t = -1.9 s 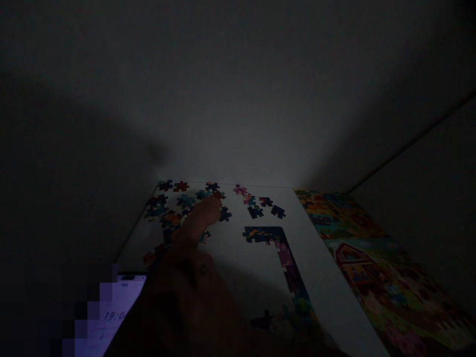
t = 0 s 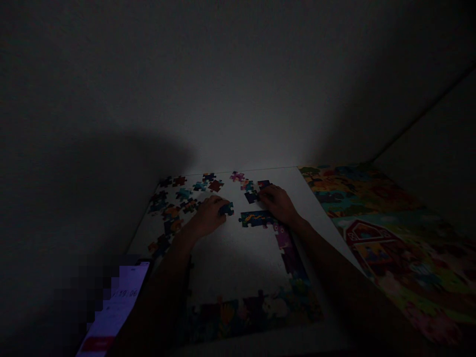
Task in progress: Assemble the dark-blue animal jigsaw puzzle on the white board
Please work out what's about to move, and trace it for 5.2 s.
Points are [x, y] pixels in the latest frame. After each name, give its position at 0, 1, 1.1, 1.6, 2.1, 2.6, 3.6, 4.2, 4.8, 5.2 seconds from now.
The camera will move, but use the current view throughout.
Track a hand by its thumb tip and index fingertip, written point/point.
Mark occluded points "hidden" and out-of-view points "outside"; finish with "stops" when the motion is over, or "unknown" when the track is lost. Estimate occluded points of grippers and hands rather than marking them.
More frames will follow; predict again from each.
partly assembled puzzle border: [245, 312] [245, 312] [245, 312] [245, 312] [245, 312] [245, 312] [245, 312] [247, 314] [274, 314] [282, 318]
blue and teal puzzle piece: [227, 209] [231, 217] [231, 218] [231, 221] [233, 219] [237, 220] [240, 220] [232, 227] [252, 228] [255, 228]
left hand: [224, 215]/[230, 205] [228, 223]/[233, 211] [228, 223]/[233, 211] [228, 224]/[234, 214] [231, 224]/[237, 214] [234, 225]/[240, 216] [234, 222]/[239, 210] [200, 324]/[202, 291] [238, 330]/[228, 290] [238, 325]/[232, 287]
right hand: [261, 196]/[258, 197] [248, 218]/[245, 210] [248, 218]/[245, 210] [249, 218]/[245, 211] [249, 218]/[247, 211] [249, 218]/[246, 212] [249, 216]/[245, 210] [270, 263]/[272, 232] [293, 262]/[291, 232] [303, 250]/[296, 225]

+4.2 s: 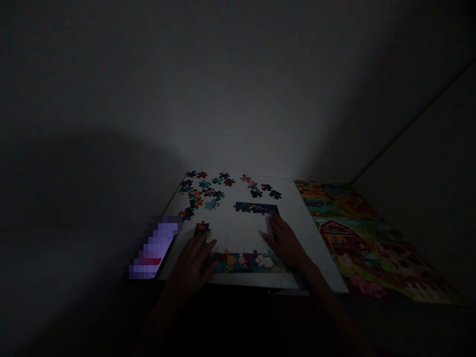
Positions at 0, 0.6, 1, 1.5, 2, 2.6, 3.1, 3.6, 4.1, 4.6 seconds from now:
partly assembled puzzle border: [244, 262] [262, 265] [268, 266] [266, 267] stops
blue and teal puzzle piece: [240, 206] [253, 210] stops
navy puzzle piece with green marks: [256, 193] [256, 193] [256, 193] [256, 193] [256, 193] [256, 193] [253, 196] [249, 197] [242, 202] [239, 200]
left hand: [213, 259]/[216, 241] [236, 270]/[233, 245] [237, 267]/[236, 242] [235, 266]/[229, 235] [233, 209]/[234, 204] [247, 199]/[253, 196] [249, 198]/[249, 196] [245, 196]/[246, 193] [237, 200]/[246, 196] [242, 200]/[246, 194]
right hand: [263, 236]/[267, 217] [280, 238]/[281, 220] [287, 229]/[285, 215] [277, 219]/[275, 207] [282, 191]/[279, 191] [281, 191]/[279, 191] [282, 191]/[280, 191] [281, 192]/[280, 191] [278, 193]/[275, 192] [279, 190]/[277, 188]

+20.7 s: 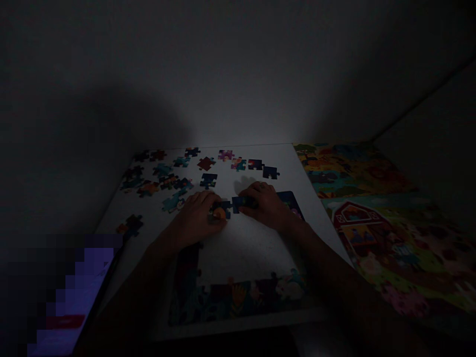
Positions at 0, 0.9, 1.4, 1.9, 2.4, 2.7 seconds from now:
left hand: [221, 220]/[222, 205] [227, 215]/[230, 200] [228, 215]/[232, 201] [204, 195]/[212, 187] [183, 192]/[192, 186] [191, 195]/[203, 186]
right hand: [240, 208]/[239, 198] [240, 208]/[240, 198] [248, 192]/[245, 189] [273, 183]/[269, 181] stops

